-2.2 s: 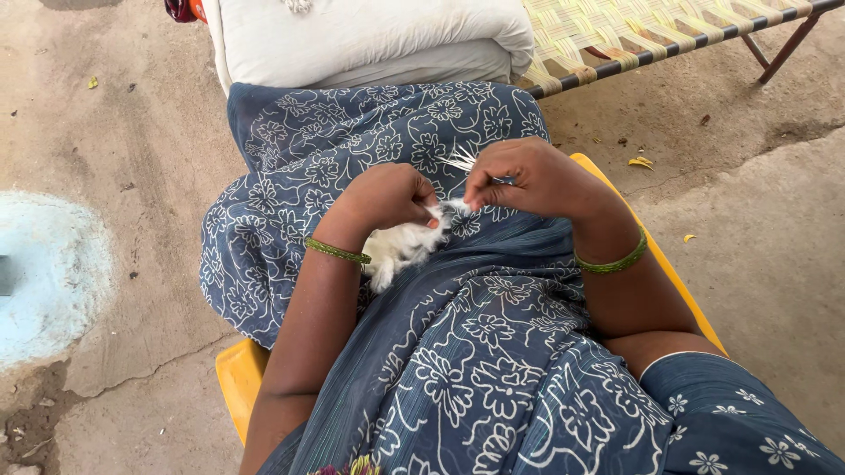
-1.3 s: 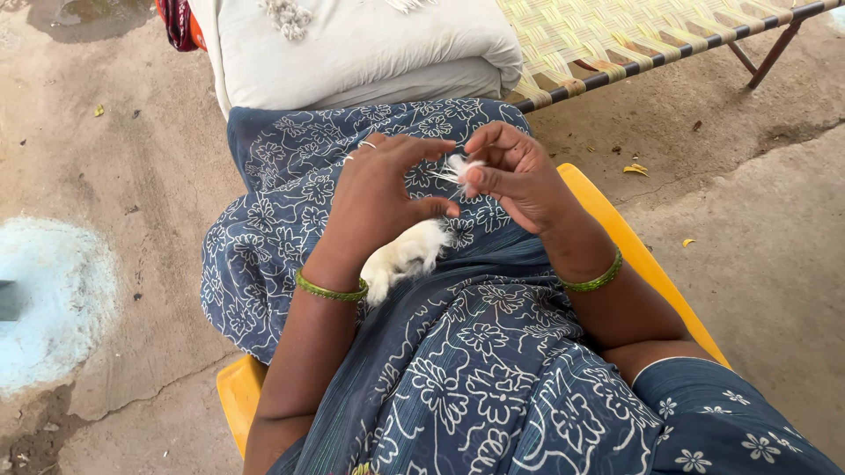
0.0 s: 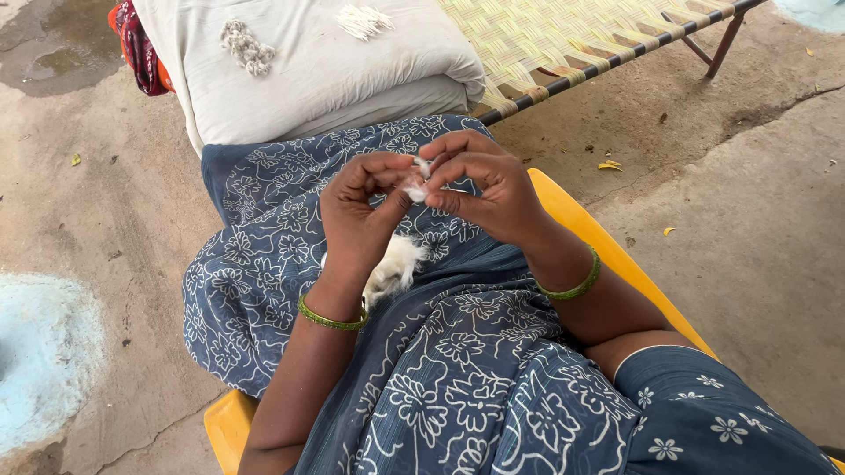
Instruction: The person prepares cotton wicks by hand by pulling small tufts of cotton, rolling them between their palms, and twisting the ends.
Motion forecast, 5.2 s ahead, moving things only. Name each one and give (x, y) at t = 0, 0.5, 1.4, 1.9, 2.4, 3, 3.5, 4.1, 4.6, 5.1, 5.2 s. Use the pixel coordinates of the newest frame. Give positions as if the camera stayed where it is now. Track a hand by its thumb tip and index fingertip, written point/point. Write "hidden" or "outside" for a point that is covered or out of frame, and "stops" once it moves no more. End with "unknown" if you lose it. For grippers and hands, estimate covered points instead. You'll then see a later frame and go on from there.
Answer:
small white cotton tuft: (417, 182) (432, 190) (415, 201) (419, 192) (416, 187) (406, 184) (420, 172) (413, 184) (407, 183) (370, 205) (368, 215)
left hand: (411, 182)/(404, 161) (419, 192)/(418, 177) (388, 204)/(381, 200) (404, 190)/(395, 182) (397, 188)/(394, 190) (387, 182)/(382, 183) (394, 176)/(395, 176) (395, 174)/(400, 182) (383, 166)/(395, 174) (294, 167)/(365, 136) (273, 176)/(351, 118)
right hand: (432, 208)/(432, 196) (437, 192)/(445, 177) (437, 199)/(450, 180) (420, 203)/(420, 176) (429, 188)/(434, 177) (425, 193)/(426, 180) (419, 206)/(433, 145) (424, 189)/(429, 182) (423, 193)/(425, 185) (393, 222)/(400, 206) (386, 235)/(388, 208)

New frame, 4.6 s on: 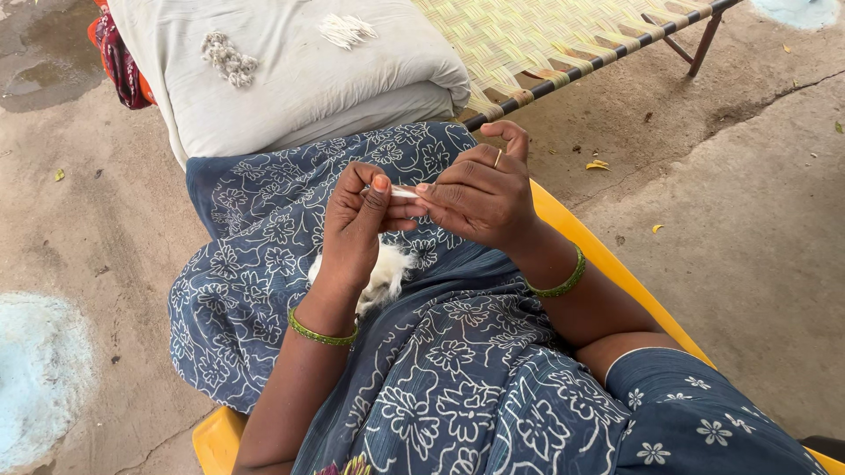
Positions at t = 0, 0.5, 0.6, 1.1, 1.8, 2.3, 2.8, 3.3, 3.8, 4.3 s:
small white cotton tuft: (403, 193) (366, 216) (365, 226) (368, 221) (378, 179) (343, 195) hidden hidden hidden (327, 203)
left hand: (378, 176)/(390, 184) (288, 180)/(359, 147) (268, 190)/(344, 129) (261, 203)/(348, 124) (290, 194)/(369, 138) (254, 201)/(336, 123) (286, 197)/(332, 132) (297, 195)/(332, 170) (272, 208)/(350, 146) (223, 210)/(307, 136)
right hand: (419, 203)/(420, 194) (389, 232)/(397, 216) (383, 245)/(384, 218) (357, 211)/(306, 174) (367, 82)/(342, 97) (360, 204)/(366, 196) (305, 200)/(289, 165) (289, 183)/(325, 205) (296, 167)/(337, 189) (319, 130)/(312, 140)

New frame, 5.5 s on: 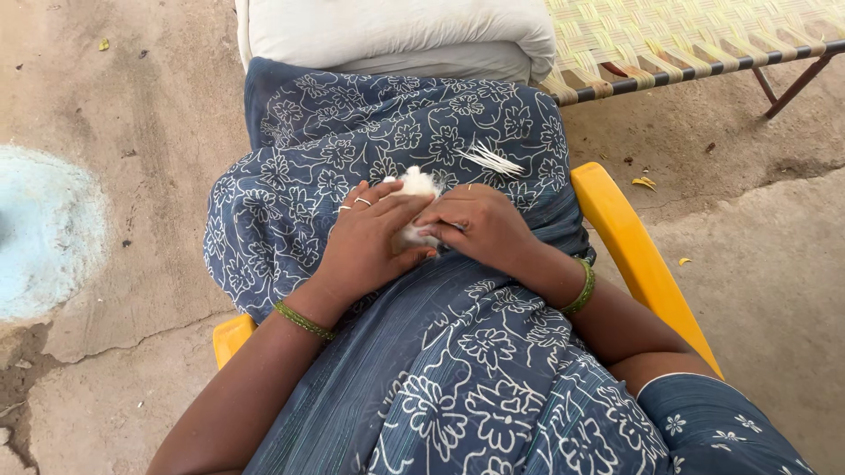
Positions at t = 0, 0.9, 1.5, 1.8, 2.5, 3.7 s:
small white cotton tuft: hidden (460, 189) (414, 219) (410, 240) (424, 230) (433, 229)
left hand: (431, 254)/(424, 199) (433, 261)/(417, 209) (398, 224)/(392, 219) (351, 185)/(351, 189) (408, 229)/(404, 220) (427, 260)/(418, 207)
right hand: (425, 233)/(421, 226) (476, 189)/(467, 172) (436, 232)/(431, 211) (429, 246)/(428, 241) (425, 249)/(429, 205) (445, 237)/(455, 222)

